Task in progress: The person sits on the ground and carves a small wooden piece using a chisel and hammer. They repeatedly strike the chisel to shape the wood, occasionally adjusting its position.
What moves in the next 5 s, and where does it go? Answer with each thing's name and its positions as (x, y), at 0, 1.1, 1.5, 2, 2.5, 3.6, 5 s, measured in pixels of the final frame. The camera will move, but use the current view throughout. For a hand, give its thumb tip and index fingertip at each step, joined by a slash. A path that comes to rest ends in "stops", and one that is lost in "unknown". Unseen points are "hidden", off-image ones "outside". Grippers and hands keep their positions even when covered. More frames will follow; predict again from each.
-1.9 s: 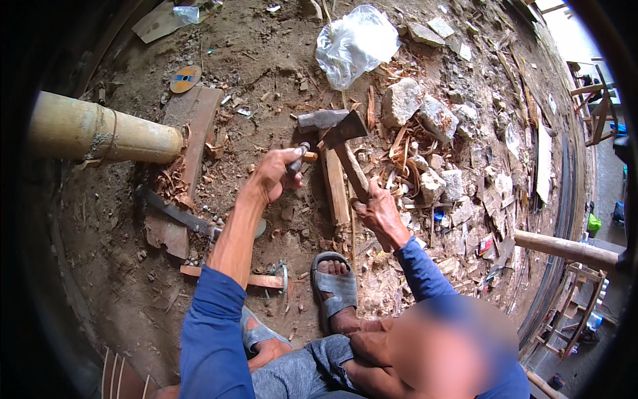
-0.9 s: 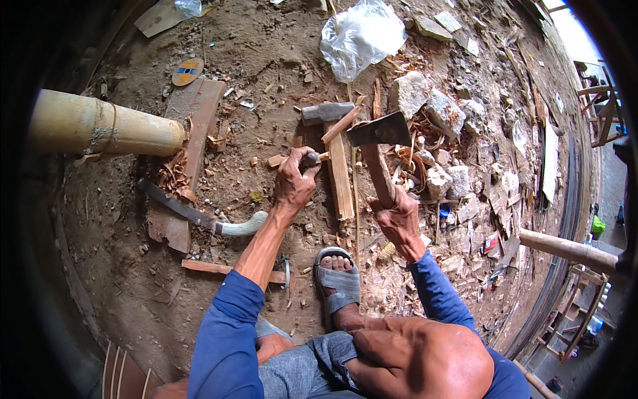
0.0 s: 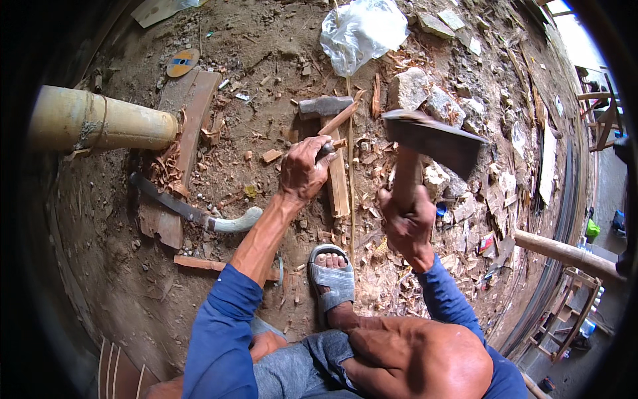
hatchet with wooden handle: (413, 160) (466, 184) (421, 144) (382, 160) (438, 156) (543, 208) (397, 149)
right hand: (387, 195)/(398, 191) (403, 180)/(409, 176) (400, 181)/(410, 178) (378, 197)/(385, 192) (390, 183)/(403, 177) (410, 168)/(414, 150) (384, 183)/(392, 175)

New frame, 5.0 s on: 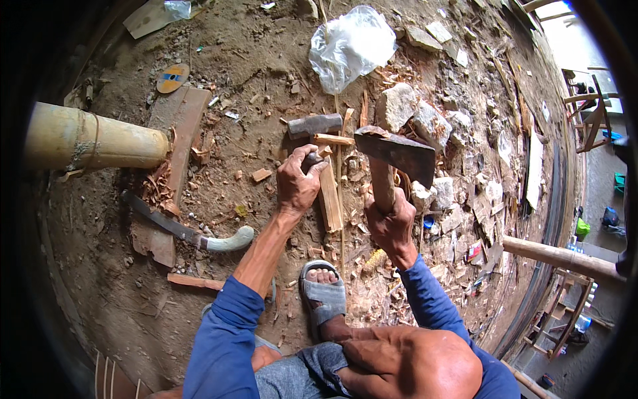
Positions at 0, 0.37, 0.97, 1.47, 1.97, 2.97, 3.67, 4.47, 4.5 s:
hatchet with wooden handle: (385, 168) (362, 166) (408, 149) (404, 157) (370, 172) (369, 175) (367, 176) (406, 197) (406, 196)
small metal hammer head with wooden stub: (313, 162) (320, 161) (321, 160) (327, 157) (316, 172) (324, 165) (334, 164) (376, 185) (376, 185)
left hand: (323, 162)/(315, 148) (327, 164)/(316, 150) (327, 165)/(316, 153) (329, 162)/(316, 151) (311, 163)/(309, 159) (334, 167)/(324, 158) (323, 167)/(324, 162) (363, 190)/(370, 182) (363, 189)/(371, 180)
right hand: (372, 201)/(380, 193) (369, 207)/(375, 201) (396, 186)/(400, 180) (391, 192)/(394, 184) (368, 209)/(371, 204) (369, 209)/(377, 205) (381, 208)/(382, 198) (384, 218)/(392, 213) (384, 218)/(392, 213)

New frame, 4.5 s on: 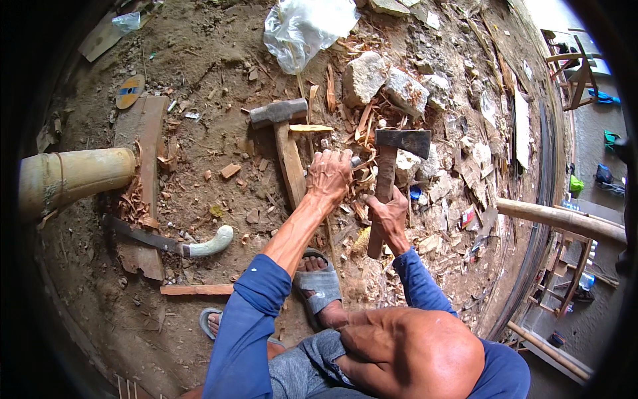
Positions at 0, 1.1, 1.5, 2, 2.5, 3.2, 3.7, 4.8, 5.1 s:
hatchet with wooden handle: (387, 170) (323, 160) (341, 166) (294, 186) (300, 208) (330, 177) (325, 170) (325, 141) (315, 140)
small metal hammer head with wooden stub: (354, 162) (302, 192) (256, 179) (254, 175) (243, 182) (234, 184) (228, 169) (261, 115) (262, 114)
left hand: (341, 168)/(347, 157) (272, 170)/(304, 169) (225, 161)/(259, 158) (225, 160)/(248, 157) (212, 170)/(235, 163) (239, 191)/(232, 173) (233, 164)/(231, 169) (261, 124)/(262, 111) (259, 121)/(261, 107)
right hand: (366, 195)/(374, 189) (298, 205)/(307, 185) (318, 212)/(330, 197) (317, 217)/(317, 206) (307, 240)/(311, 224) (330, 215)/(336, 195) (327, 212)/(333, 188) (331, 179)/(335, 158) (329, 174)/(332, 160)

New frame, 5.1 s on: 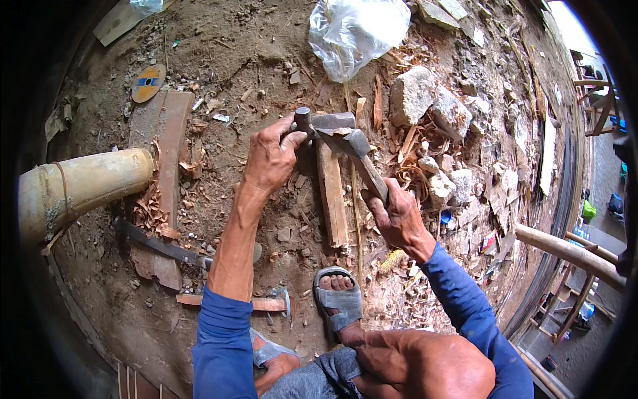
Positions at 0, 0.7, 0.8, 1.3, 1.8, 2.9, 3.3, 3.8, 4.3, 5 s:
hatchet with wooden handle: (360, 162) (376, 155) (382, 153) (352, 141) (341, 160) (361, 157) (366, 161) (360, 158) (363, 155) (374, 151)
small metal hammer head with wooden stub: (303, 125) (301, 124) (304, 121) (301, 130) (300, 149) (309, 140) (297, 128) (299, 126) stops
left hand: (300, 133)/(302, 117) (297, 133)/(293, 112) (302, 136)/(298, 110) (301, 146)/(293, 129) (301, 156)/(294, 143) (306, 146)/(295, 145) (282, 126)/(291, 133) (283, 122)/(284, 134) stops
right hand: (371, 200)/(375, 185) (376, 196)/(383, 178) (376, 192)/(385, 175) (353, 189)/(360, 165) (348, 196)/(353, 179) (361, 196)/(365, 184) (370, 202)/(372, 186) (363, 201)/(369, 184) (362, 199)/(370, 181) (368, 194)/(375, 181)

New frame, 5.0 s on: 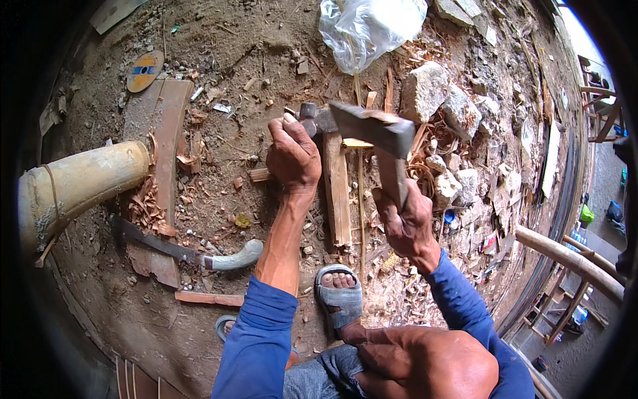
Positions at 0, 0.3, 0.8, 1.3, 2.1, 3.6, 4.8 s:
hatchet with wooden handle: (386, 150) (377, 150) (363, 155) (363, 158) (380, 156) (357, 155) (363, 152)
small metal hammer head with wooden stub: (309, 120) (308, 121) (308, 120) (300, 116) (301, 116) (285, 124) (286, 138)
left hand: (291, 115)/(290, 122) (290, 116)/(289, 122) (292, 116)/(290, 123) (281, 113)/(287, 125) (306, 120)/(300, 108) (291, 136)/(278, 120) (297, 142)/(282, 130)
right hand: (377, 195)/(386, 181) (374, 194)/(383, 185) (365, 195)/(378, 192) (362, 199)/(374, 194) (375, 190)/(384, 183) (362, 199)/(369, 182) (356, 201)/(367, 179)

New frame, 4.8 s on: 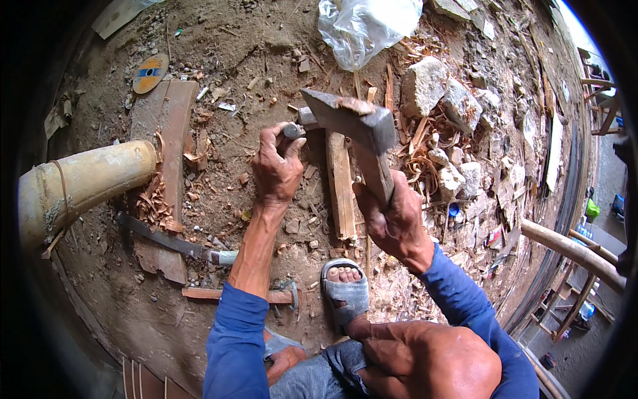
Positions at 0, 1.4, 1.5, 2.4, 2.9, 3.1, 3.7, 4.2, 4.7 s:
hatchet with wooden handle: (365, 145) (343, 143) (356, 135) (338, 189) (327, 214) (324, 224) (329, 218) (369, 188) (381, 179)
small metal hammer head with wooden stub: (290, 135) (290, 129) (283, 135) (231, 214) (228, 225) (242, 218) (251, 201) (306, 133) (323, 126)
left hand: (301, 138)/(285, 127) (298, 135)/(278, 118) (294, 138)/(273, 121) (215, 224)/(216, 183) (212, 222)/(219, 193) (221, 209)/(233, 202) (228, 194)/(243, 208) (278, 117)/(296, 130) (297, 114)/(313, 140)
right hand: (359, 193)/(369, 171) (354, 184)/(369, 176) (359, 181)/(373, 177) (333, 229)/(349, 217) (320, 245)/(336, 230) (321, 255)/(332, 239) (317, 252)/(335, 242) (354, 214)/(362, 216) (364, 203)/(371, 199)

